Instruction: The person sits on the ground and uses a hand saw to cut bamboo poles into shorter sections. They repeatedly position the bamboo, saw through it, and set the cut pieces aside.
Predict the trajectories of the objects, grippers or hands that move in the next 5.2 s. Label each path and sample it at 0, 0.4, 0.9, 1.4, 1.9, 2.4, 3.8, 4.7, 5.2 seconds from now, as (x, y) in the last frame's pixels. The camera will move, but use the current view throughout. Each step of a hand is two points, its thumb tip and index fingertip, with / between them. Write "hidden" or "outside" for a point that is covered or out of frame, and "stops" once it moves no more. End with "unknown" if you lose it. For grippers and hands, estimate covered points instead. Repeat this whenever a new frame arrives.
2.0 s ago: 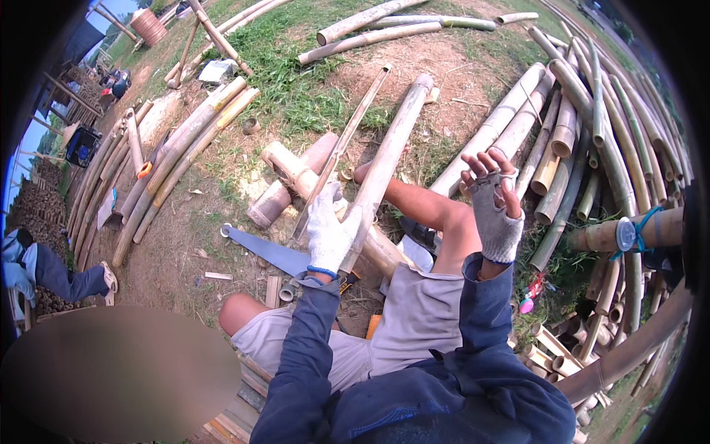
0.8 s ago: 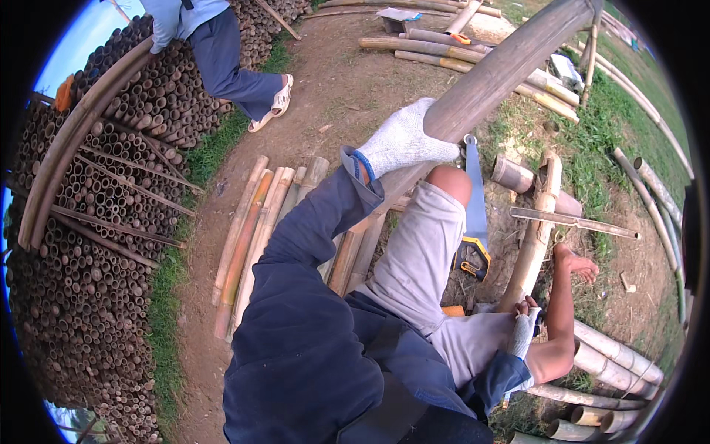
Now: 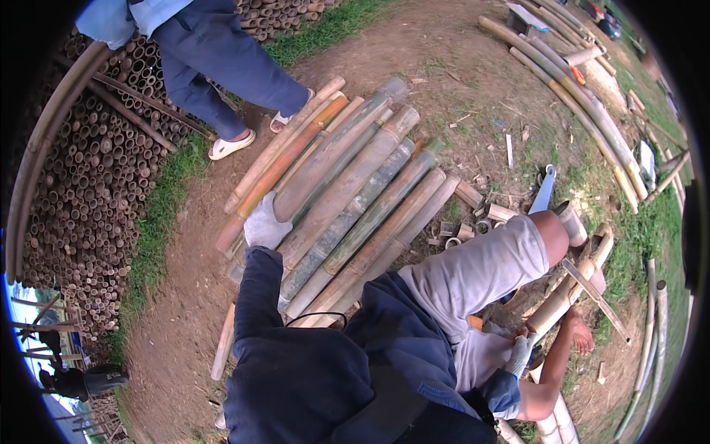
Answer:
slender mottled bamboo pole: outside outside outside outside outside outside outside (574, 420) (591, 407)
left hand: (289, 220)/(273, 192) (276, 226)/(263, 205) (406, 134)/(407, 117) (611, 285)/(623, 285) (573, 305)/(585, 311) (569, 300)/(582, 304) (565, 300)/(578, 304) (572, 346)/(561, 348) (527, 292)/(536, 292)
right hand: (525, 328)/(528, 323) (518, 329)/(520, 324) (504, 321)/(511, 320) (537, 349)/(542, 346) (503, 420)/(500, 420) (540, 395)/(522, 403) outside/(519, 430) (565, 387)/(566, 373) (578, 377)/(579, 360)

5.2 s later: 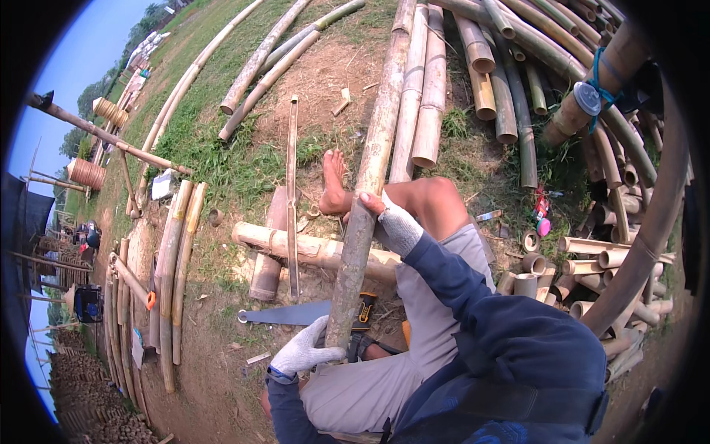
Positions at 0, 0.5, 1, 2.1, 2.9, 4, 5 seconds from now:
slender mottled bamboo pole: (374, 166) (143, 167) (240, 244) (240, 249) (244, 270) (276, 276) (293, 215)
thin split bamboo measuring stick: (292, 200) (292, 200) (291, 201) (354, 240) (282, 211) (295, 227) (335, 208)
left hand: (345, 352)/(338, 316) (155, 363)/(151, 316) (179, 361)/(184, 346) (184, 349)/(195, 329) (210, 357)/(207, 342) (266, 358)/(240, 347) (298, 325)/(285, 315)
right hand: (365, 192)/(351, 204) (246, 210)/(238, 161) (297, 170)/(291, 152) (352, 276)/(351, 272) (271, 208)/(270, 215) (279, 244)/(282, 245) (336, 249)/(344, 233)

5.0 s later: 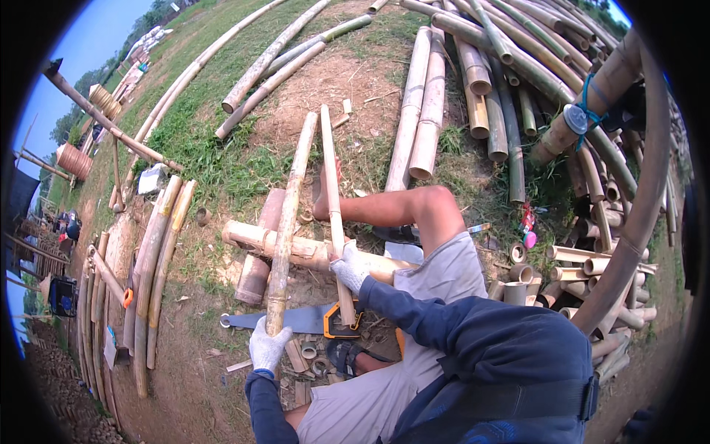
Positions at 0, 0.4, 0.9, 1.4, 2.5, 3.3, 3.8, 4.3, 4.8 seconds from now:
slender mottled bamboo pole: (288, 216) (297, 207) (342, 123) (492, 65) (524, 80) hidden hidden hidden hidden
thin split bamboo measuring stick: (334, 211) (356, 192) (360, 204) (360, 204) (360, 204) (350, 206) (191, 223) (187, 218) (233, 300)
thick gray and tan bamboo pole: (149, 272) (149, 272) (149, 272) (149, 272) (149, 272) (149, 272) (149, 272) (149, 272) (159, 290)
left hand: (289, 329)/(274, 319) (298, 312)/(286, 301) (361, 226)/(352, 215) (351, 241)/(343, 216) (340, 263)/(334, 236) (379, 262)/(361, 256) (208, 245)/(200, 243) (200, 239)/(193, 236) (264, 372)/(242, 362)
right hand: (330, 254)/(338, 238) (332, 261)/(340, 239) (336, 301)/(331, 276) (493, 132)/(495, 132) (533, 119)/(546, 119) (410, 204)/(410, 185) (332, 267)/(325, 246) stops

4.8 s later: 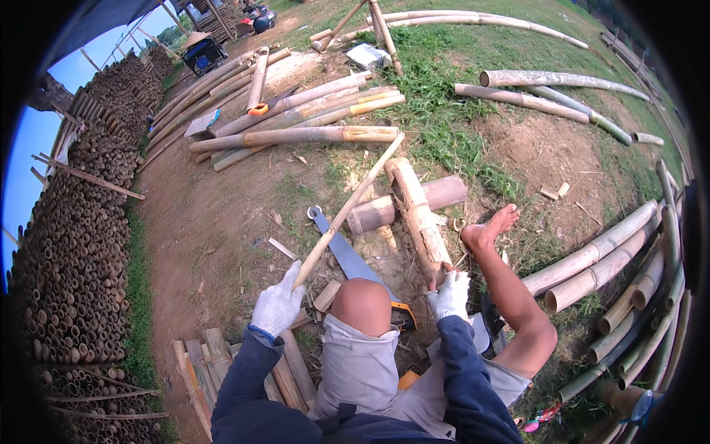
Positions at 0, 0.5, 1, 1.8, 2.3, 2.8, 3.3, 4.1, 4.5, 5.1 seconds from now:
thin split bamboo measuring stick: (344, 213) (325, 232) (250, 273) (252, 267) stops
thick gray and tan bamboo pole: (294, 135) (279, 172) (273, 185) (279, 182) (296, 210) (379, 222) (452, 229) (434, 214) (413, 215) (408, 216)
left hand: (300, 286)/(294, 260) (294, 355)/(284, 343) (292, 302)/(274, 306) (344, 189)/(345, 174) (381, 238)/(383, 214) (361, 250)/(370, 206) (380, 245)/(390, 208) (327, 264)/(325, 236) (370, 252)/(366, 214) (299, 297)/(277, 302)
right hand: (434, 280)/(446, 262) (437, 280)/(450, 263) (441, 282)/(453, 264) (445, 287)/(456, 269) (419, 288)/(435, 259) (580, 265)/(565, 252) (552, 245)/(539, 244) (492, 195)/(495, 206) (391, 288)/(402, 274) (395, 318)/(401, 307)

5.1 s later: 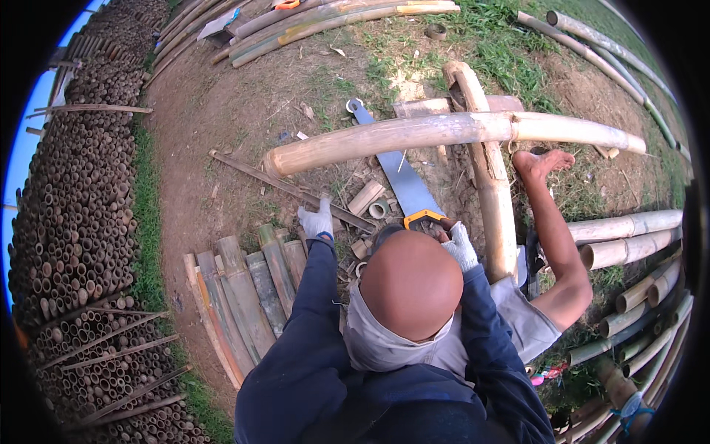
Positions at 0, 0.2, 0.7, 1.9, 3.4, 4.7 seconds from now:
thin split bamboo measuring stick: (291, 190) (276, 196) (374, 27) (579, 151) (581, 135) (580, 139)
thick gray and tan bamboo pole: (449, 130) (449, 130) (449, 130) (455, 126) (455, 124) (462, 122)
left hand: (329, 199)/(301, 204) (326, 193)/(305, 200) (322, 168)/(297, 155) (464, 145)/(461, 108) (442, 145)/(441, 108) (442, 144)/(440, 108)
right hand: (435, 233)/(441, 222) (434, 232)/(437, 223) (418, 211)/(423, 185) (561, 136)/(560, 136) (564, 116)/(561, 118) (568, 122)/(564, 124)

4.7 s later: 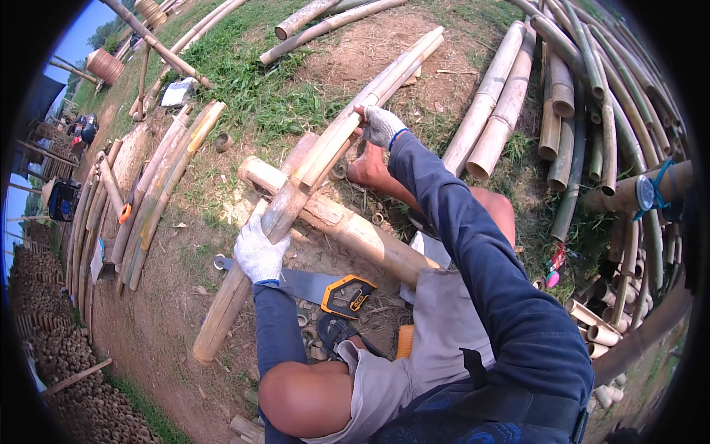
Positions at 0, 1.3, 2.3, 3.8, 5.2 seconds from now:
thin split bamboo measuring stick: (366, 109) (473, 102) stops
thick gray and tan bamboo pole: (304, 183) (268, 229) (262, 236) (276, 213) (279, 209)
hand saw with orange and black handle: (307, 285) (303, 287) (405, 360) (314, 261) (291, 242)
left hand: (286, 237)/(258, 216) (261, 273)/(236, 250) (268, 260)/(242, 235) (277, 240)/(252, 217) (278, 246)/(252, 229)
right hand: (354, 103)/(355, 107) (365, 314)/(350, 301) (532, 344)/(530, 318) (359, 303)/(346, 274) (337, 281)/(322, 250)

